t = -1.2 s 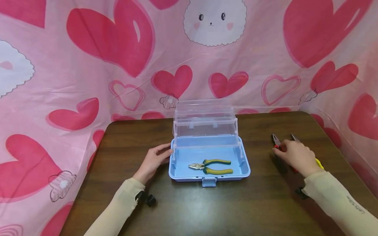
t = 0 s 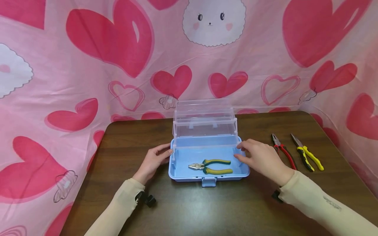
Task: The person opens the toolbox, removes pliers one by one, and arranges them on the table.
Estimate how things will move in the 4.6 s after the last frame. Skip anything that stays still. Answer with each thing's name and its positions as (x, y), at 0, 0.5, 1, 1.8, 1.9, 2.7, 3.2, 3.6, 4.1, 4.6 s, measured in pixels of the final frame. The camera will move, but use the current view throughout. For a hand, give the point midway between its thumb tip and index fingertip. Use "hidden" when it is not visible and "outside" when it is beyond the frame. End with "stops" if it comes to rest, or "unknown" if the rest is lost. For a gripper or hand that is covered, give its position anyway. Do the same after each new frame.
green and yellow pliers: (209, 167) (209, 167) (209, 167) (209, 167) (209, 167) (210, 167) (211, 166) (212, 165) (214, 164) (226, 156)
right hand: (238, 154) (222, 163) (214, 166) (213, 169) (212, 169) (211, 169) (213, 170) (214, 170) (218, 168) (230, 162)

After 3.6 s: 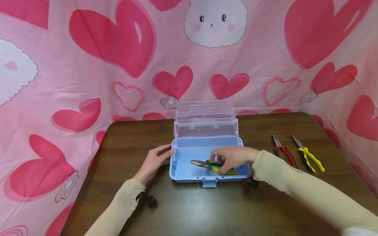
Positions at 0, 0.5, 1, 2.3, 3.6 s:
green and yellow pliers: (213, 167) (216, 165) (227, 158) (263, 152) (262, 154)
right hand: (215, 171) (219, 170) (231, 163) (265, 155) (265, 158)

